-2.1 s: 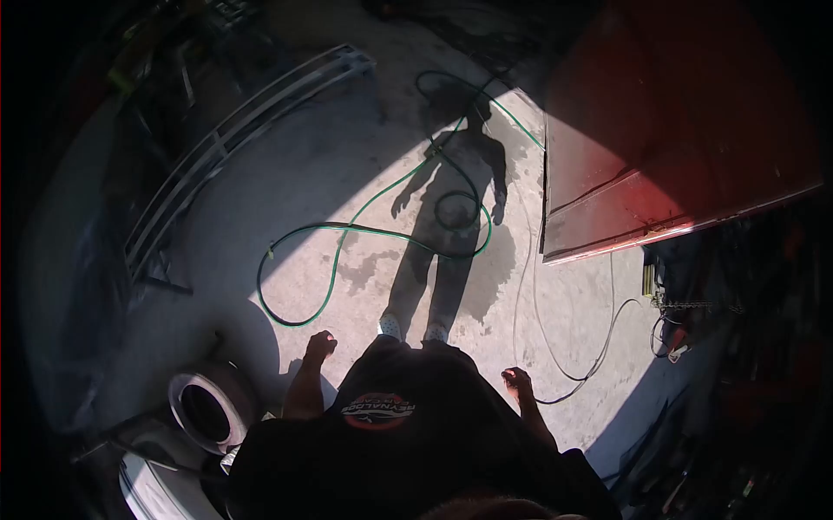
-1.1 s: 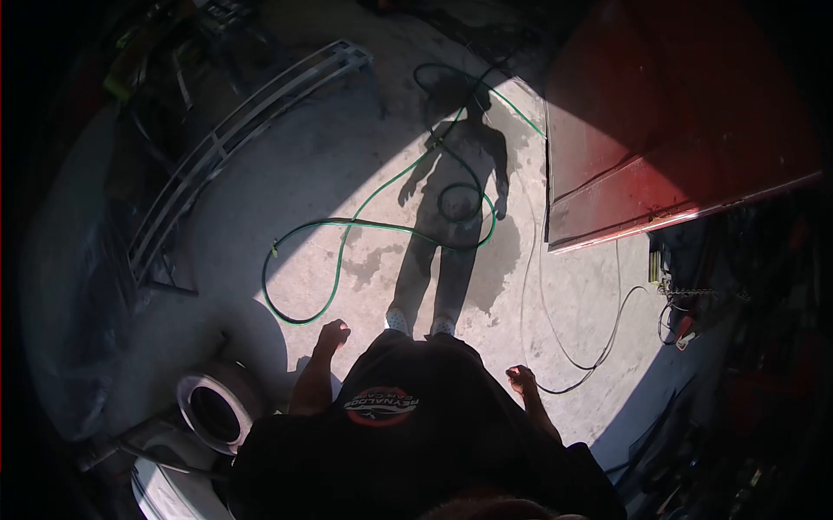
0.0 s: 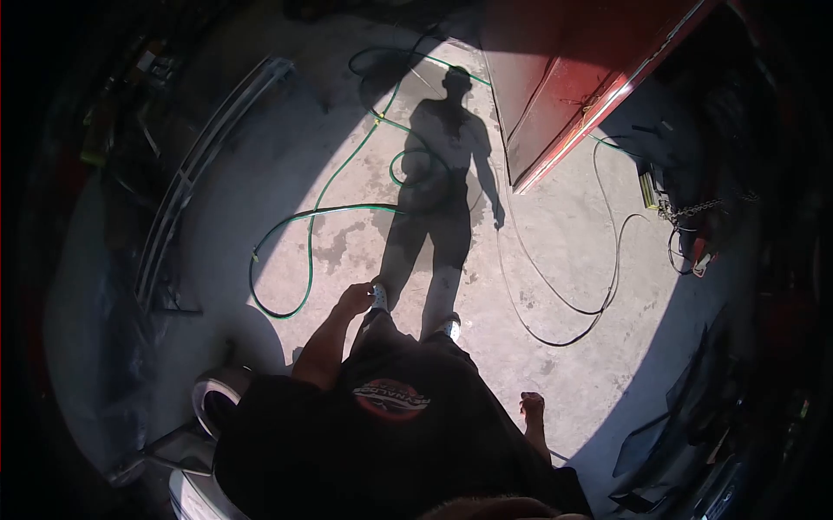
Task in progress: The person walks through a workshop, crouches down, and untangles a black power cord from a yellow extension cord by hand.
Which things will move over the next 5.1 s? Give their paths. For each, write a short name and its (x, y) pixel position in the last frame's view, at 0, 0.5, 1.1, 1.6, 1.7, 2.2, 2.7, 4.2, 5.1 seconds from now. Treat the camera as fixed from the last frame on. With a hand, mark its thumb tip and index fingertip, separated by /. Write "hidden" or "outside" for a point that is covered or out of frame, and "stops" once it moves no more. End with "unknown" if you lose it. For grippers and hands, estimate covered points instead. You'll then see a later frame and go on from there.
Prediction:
left hand: (376, 297)/(371, 292) (353, 307)/(349, 306) (293, 315)/(291, 311) (317, 316)/(313, 315) (320, 316)/(316, 315) (320, 311)/(316, 310) (323, 312)/(318, 310) (335, 312)/(329, 313) (334, 317)/(329, 322)
right hand: (519, 395)/(519, 399) (497, 377)/(498, 377) (455, 349)/(461, 349) (468, 343)/(472, 345) (468, 341)/(472, 343) (473, 339)/(477, 340) (475, 335)/(479, 337) (476, 330)/(481, 333) (481, 329)/(484, 330)

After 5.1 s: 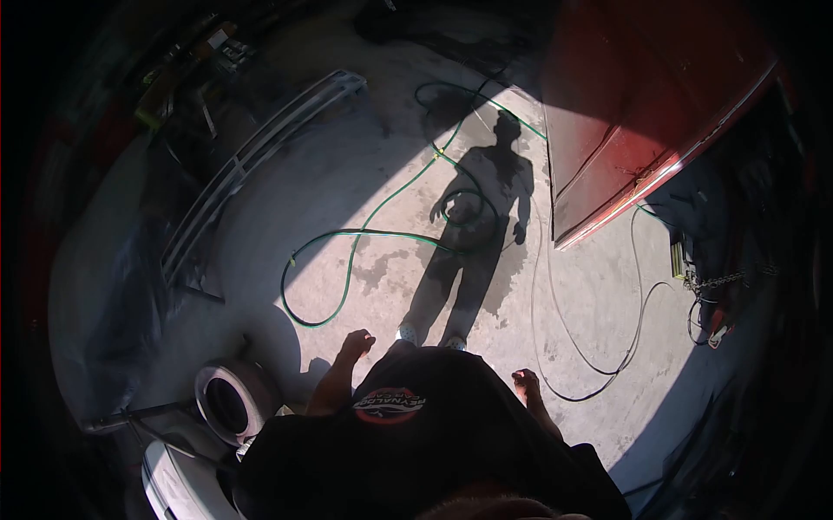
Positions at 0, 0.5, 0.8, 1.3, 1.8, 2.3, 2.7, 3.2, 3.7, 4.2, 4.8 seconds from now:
left hand: (375, 338)/(368, 341) (378, 339)/(373, 341) (380, 338)/(375, 340) (346, 340)/(347, 344) (315, 297)/(315, 301) (295, 299)/(294, 302) (274, 238)/(274, 240) (266, 143)/(267, 147) (261, 169)/(260, 171) (254, 141)/(252, 143) (255, 157)/(252, 160)
right hand: (510, 373)/(512, 374) (511, 371)/(513, 371) (510, 372)/(512, 371) (523, 370)/(519, 367) (459, 340)/(461, 337) (420, 275)/(425, 279) (390, 191)/(396, 195) (368, 140)/(373, 143) (351, 154)/(356, 156) (319, 152)/(324, 156) (318, 161)/(323, 164)

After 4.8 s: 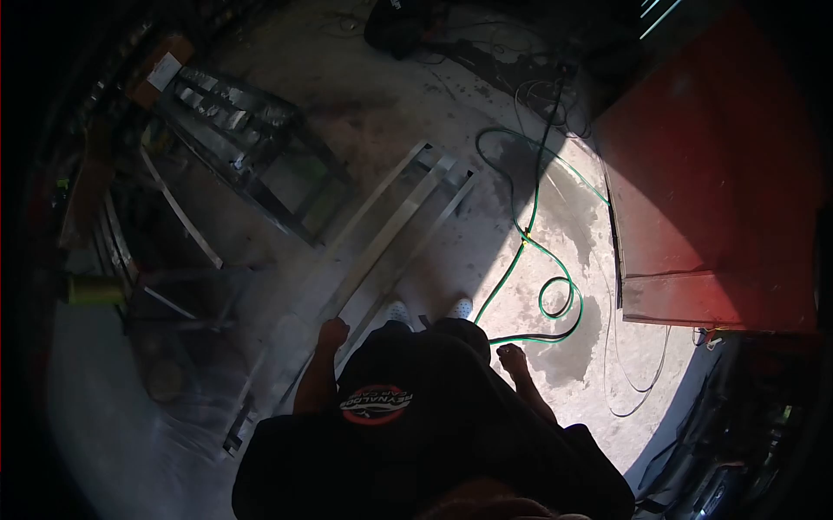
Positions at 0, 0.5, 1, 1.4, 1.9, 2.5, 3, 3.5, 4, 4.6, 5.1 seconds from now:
left hand: (350, 327)/(343, 329) (364, 317)/(357, 318) (356, 322)/(352, 323) (362, 326)/(356, 326) (420, 264)/(413, 269) (466, 195)/(467, 196) (431, 95)/(424, 100) (397, 48)/(393, 53) (367, 66)/(369, 71) (300, 30)/(300, 36) (281, 13)/(280, 16)
right hand: (495, 350)/(498, 349) (497, 357)/(499, 358) (493, 356)/(495, 355) (517, 356)/(514, 351) (563, 288)/(564, 288) (579, 160)/(578, 158) (544, 119)/(544, 122) (500, 70)/(503, 74) (423, 10)/(425, 12) (372, 0)/(374, 2) outside

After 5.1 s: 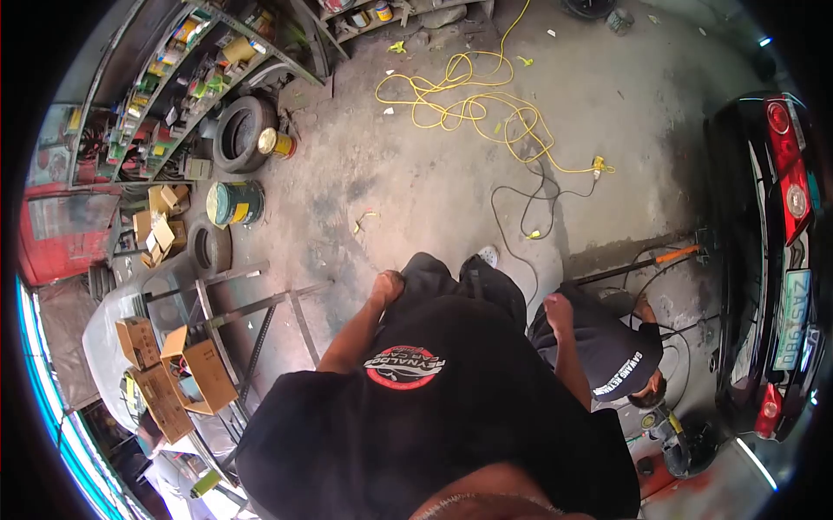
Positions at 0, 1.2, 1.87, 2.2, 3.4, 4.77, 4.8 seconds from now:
black power cord: (523, 205) (523, 205) (523, 205) (531, 206) (513, 193) (536, 188) (536, 188)
left hand: (399, 282)/(398, 281) (393, 112)/(381, 115) (548, 181)/(548, 179) (573, 198)/(574, 193) (509, 176)/(509, 174) (489, 169)/(500, 177) (490, 169)/(500, 177)
right hand: (544, 299)/(546, 298) (485, 226)/(490, 230) (522, 207)/(530, 208) (536, 213)/(544, 216) (539, 200)/(548, 202) stops

